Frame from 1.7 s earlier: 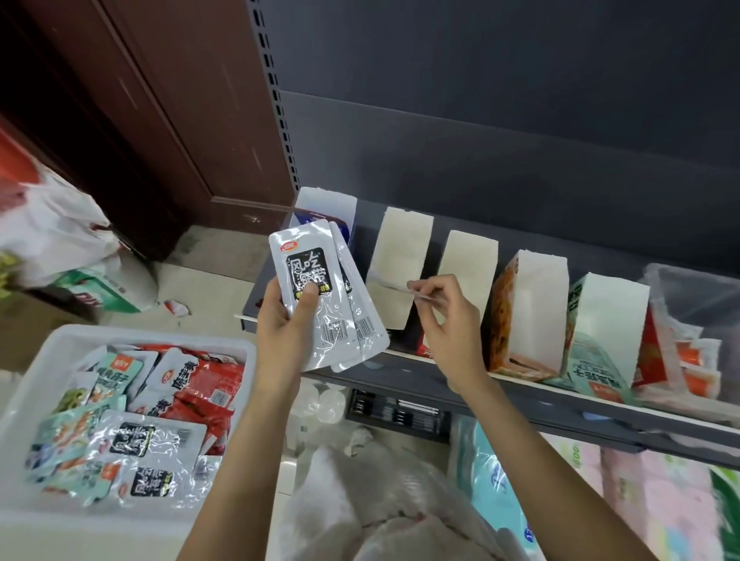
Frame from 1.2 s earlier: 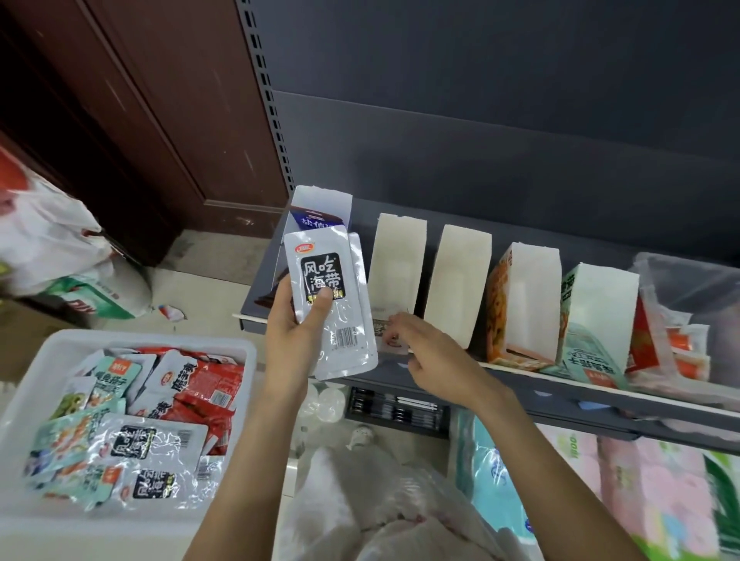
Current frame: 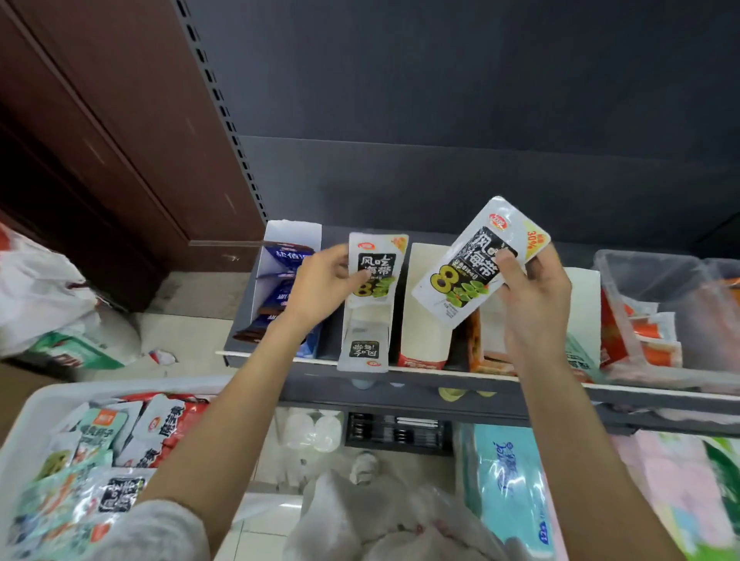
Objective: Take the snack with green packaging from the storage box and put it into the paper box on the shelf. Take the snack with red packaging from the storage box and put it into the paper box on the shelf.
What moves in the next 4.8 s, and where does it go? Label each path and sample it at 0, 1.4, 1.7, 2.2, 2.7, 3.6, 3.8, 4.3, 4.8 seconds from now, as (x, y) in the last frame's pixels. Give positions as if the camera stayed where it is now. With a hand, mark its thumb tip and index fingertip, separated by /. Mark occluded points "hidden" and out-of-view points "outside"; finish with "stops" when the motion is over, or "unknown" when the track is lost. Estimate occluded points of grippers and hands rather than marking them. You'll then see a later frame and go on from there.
white seaweed snack packet: (480, 261) (366, 343) stops
white seaweed snack packet: (119, 493) (119, 493) (119, 493) (119, 493) (157, 455) (150, 415) (168, 408) (344, 422) (391, 275)
red konjac snack packet: hidden hidden hidden hidden hidden (59, 426) (68, 421) (174, 404) (306, 380)
left hand: (367, 274)/(370, 256) (277, 403)/(276, 402) (104, 505)/(107, 501) (118, 527)/(98, 471) (156, 468)/(128, 435) (34, 425)/(36, 425) (54, 403)/(65, 407) (178, 370)/(212, 385) (303, 363)/(290, 340)
right hand: (500, 251)/(507, 231) (383, 354)/(361, 338) (228, 460)/(210, 458) (135, 526)/(134, 459) (163, 463)/(172, 456) (149, 418)/(159, 401) (158, 420)/(172, 394) (345, 407)/(354, 395) (414, 280)/(413, 258)

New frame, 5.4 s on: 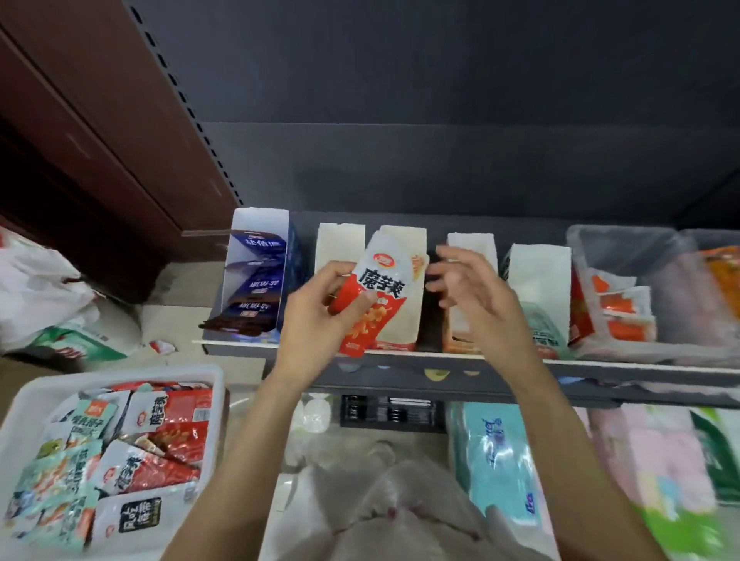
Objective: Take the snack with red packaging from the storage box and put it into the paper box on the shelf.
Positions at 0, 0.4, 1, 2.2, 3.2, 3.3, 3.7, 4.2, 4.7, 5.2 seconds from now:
white seaweed snack packet: (344, 299) (337, 323) (337, 323) (337, 323) (337, 323) (337, 323) (337, 323) (337, 323) (337, 323) hidden
white seaweed snack packet: (143, 514) (143, 514) (143, 514) (143, 514) (126, 437) (133, 430) (207, 410) (414, 427) (403, 275) (329, 323)
red konjac snack packet: (375, 291) (504, 290) (391, 334) hidden hidden hidden (392, 331) stops
red konjac snack packet: (141, 470) (141, 470) (141, 470) (141, 470) (99, 407) (103, 403) (160, 397) (358, 412) (285, 351) (260, 325)
red konjac snack packet: hidden hidden hidden hidden hidden hidden hidden (327, 380) (238, 324) (218, 312)
left hand: (375, 290)/(367, 271) (433, 287)/(428, 254) (373, 275)/(384, 255) (96, 505)/(68, 481) (75, 447)/(98, 415) (85, 441)/(113, 408) (179, 427)/(156, 393) (342, 417)/(333, 384) (267, 359)/(248, 333) (243, 335)/(219, 315)
right hand: (438, 272)/(433, 246) (549, 288)/(559, 278) (415, 340)/(391, 331) (155, 471)/(143, 444) (126, 425)/(136, 405) (134, 422)/(145, 398) (197, 407)/(226, 379) (423, 397)/(420, 392) (423, 289)/(441, 269) (338, 309)/(330, 300)

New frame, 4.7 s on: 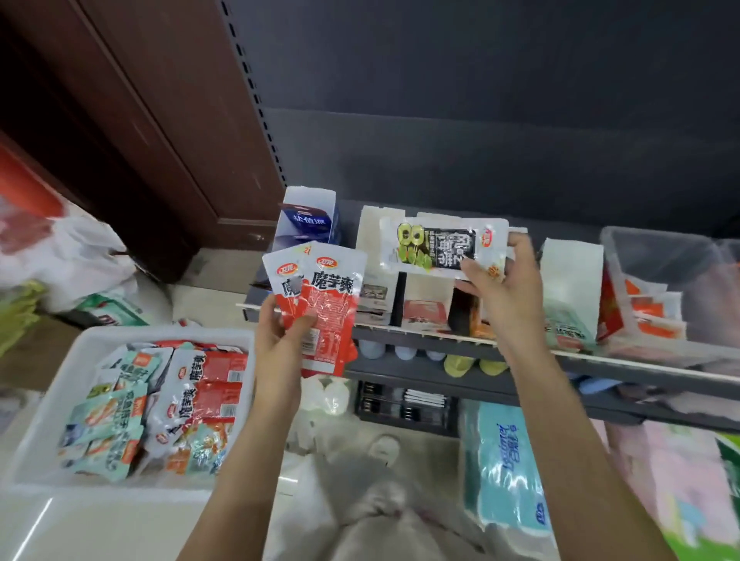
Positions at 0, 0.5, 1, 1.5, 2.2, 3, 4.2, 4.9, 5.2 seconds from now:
white seaweed snack packet: (444, 246) (366, 295) (369, 293) stops
red konjac snack packet: (330, 308) (306, 284) (366, 251) (469, 276) (466, 245) (426, 309) hidden hidden hidden
red konjac snack packet: (287, 283) (268, 274) (387, 252) (479, 280) (379, 234) (430, 288) (425, 296) stops
red konjac snack packet: (208, 367) (208, 367) (208, 367) (208, 367) (208, 367) (208, 367) (208, 367) (208, 367) (188, 371)
green fish snack packet: (108, 413) (108, 413) (108, 413) (108, 413) (108, 413) (108, 413) (108, 413) (127, 406) (126, 407)
left hand: (312, 314)/(298, 289) (291, 292)/(270, 274) (377, 274)/(359, 239) (473, 279)/(478, 253) (374, 220)/(377, 208) (425, 271)/(422, 266) (119, 433)/(113, 410) (124, 419)/(119, 377) (126, 416)/(109, 390)
right hand: (462, 261)/(482, 242) (375, 283)/(367, 274) (381, 243)/(401, 215) (488, 262)/(488, 229) (478, 242)/(493, 224) (443, 316)/(441, 310) (187, 420)/(177, 407) (182, 434)/(193, 378) (194, 405)/(203, 356)

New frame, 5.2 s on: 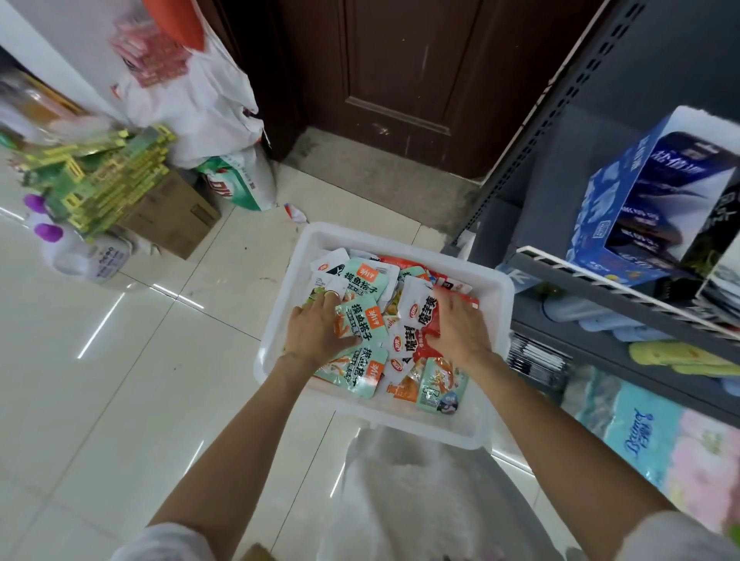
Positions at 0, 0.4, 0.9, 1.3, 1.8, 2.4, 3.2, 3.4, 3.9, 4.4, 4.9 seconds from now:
red konjac snack packet: (421, 318) (463, 316) (648, 381) outside outside outside outside outside outside outside outside
red konjac snack packet: (439, 305) (430, 312) (599, 367) outside outside outside outside outside outside outside hidden
green fish snack packet: (360, 323) (352, 306) (541, 327) outside outside outside outside outside outside stops
left hand: (363, 334)/(339, 298) (349, 302)/(343, 297) (562, 319)/(568, 300) outside outside outside outside outside outside outside outside
right hand: (420, 336)/(435, 286) (443, 309)/(455, 302) (629, 363)/(636, 351) outside outside outside outside outside outside outside outside

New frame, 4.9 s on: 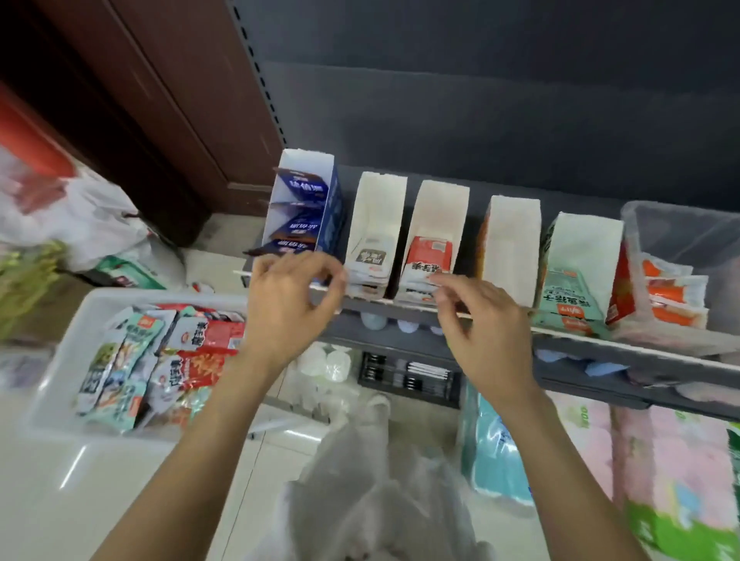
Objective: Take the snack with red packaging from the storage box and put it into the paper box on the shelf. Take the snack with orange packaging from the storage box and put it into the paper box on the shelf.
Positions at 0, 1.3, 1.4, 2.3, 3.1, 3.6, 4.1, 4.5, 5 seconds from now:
red konjac snack packet: (208, 335) (192, 373) (195, 373) (395, 302) (543, 222) (427, 260) (430, 250) stops
red konjac snack packet: (191, 371) hidden hidden (249, 249) (431, 256) (430, 297) hidden hidden hidden
green fish snack packet: (215, 404) (215, 404) (215, 404) (215, 404) (215, 404) (215, 404) (215, 404) (215, 404) (193, 403)
left hand: (337, 270)/(341, 274) (179, 380)/(172, 354) (182, 380)/(169, 350) (179, 225)/(184, 223) (431, 247)/(437, 245) (428, 283)/(438, 274) (188, 289)/(196, 292) (131, 401)/(122, 377) (127, 398)/(135, 367)
right hand: (444, 292)/(433, 280) (193, 350)/(201, 328) (191, 350)/(201, 333) (393, 304)/(400, 295) (544, 232)/(570, 218) (447, 234)/(449, 237) (269, 287)/(262, 284) (199, 378)/(176, 356) (181, 389)/(186, 377)

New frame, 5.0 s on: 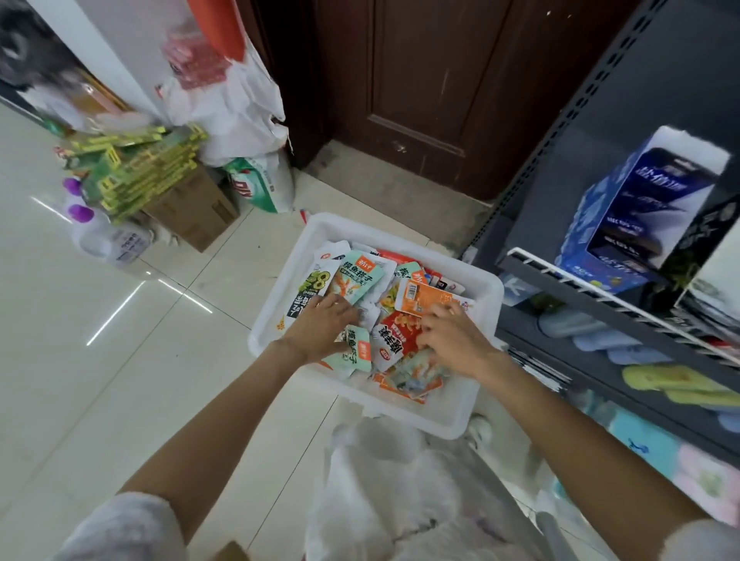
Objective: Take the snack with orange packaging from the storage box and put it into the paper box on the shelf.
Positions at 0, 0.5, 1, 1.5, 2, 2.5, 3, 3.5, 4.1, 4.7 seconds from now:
green fish snack packet: (350, 347) (397, 311) (707, 315) outside outside hidden hidden hidden hidden hidden
green fish snack packet: (416, 369) (490, 328) (736, 418) outside outside outside outside hidden hidden hidden
white seaweed snack packet: (310, 291) (310, 291) (310, 291) (310, 291) (310, 291) (310, 291) (310, 291) (310, 291) (340, 298) (379, 311)
green fish snack packet: (354, 278) (354, 278) (354, 278) (354, 278) (354, 278) (354, 278) (354, 278) (354, 278) (366, 282) (417, 296)
left hand: (354, 343)/(359, 311) (408, 302)/(380, 289) (677, 310)/(697, 285) outside outside outside outside/(739, 338) (337, 306)/(319, 286) (342, 304)/(335, 284) (385, 315)/(375, 300)
right hand: (419, 355)/(415, 341) (498, 327)/(515, 304) outside outside outside outside outside (419, 326)/(414, 300) (364, 274)/(385, 260) (412, 296)/(422, 292)

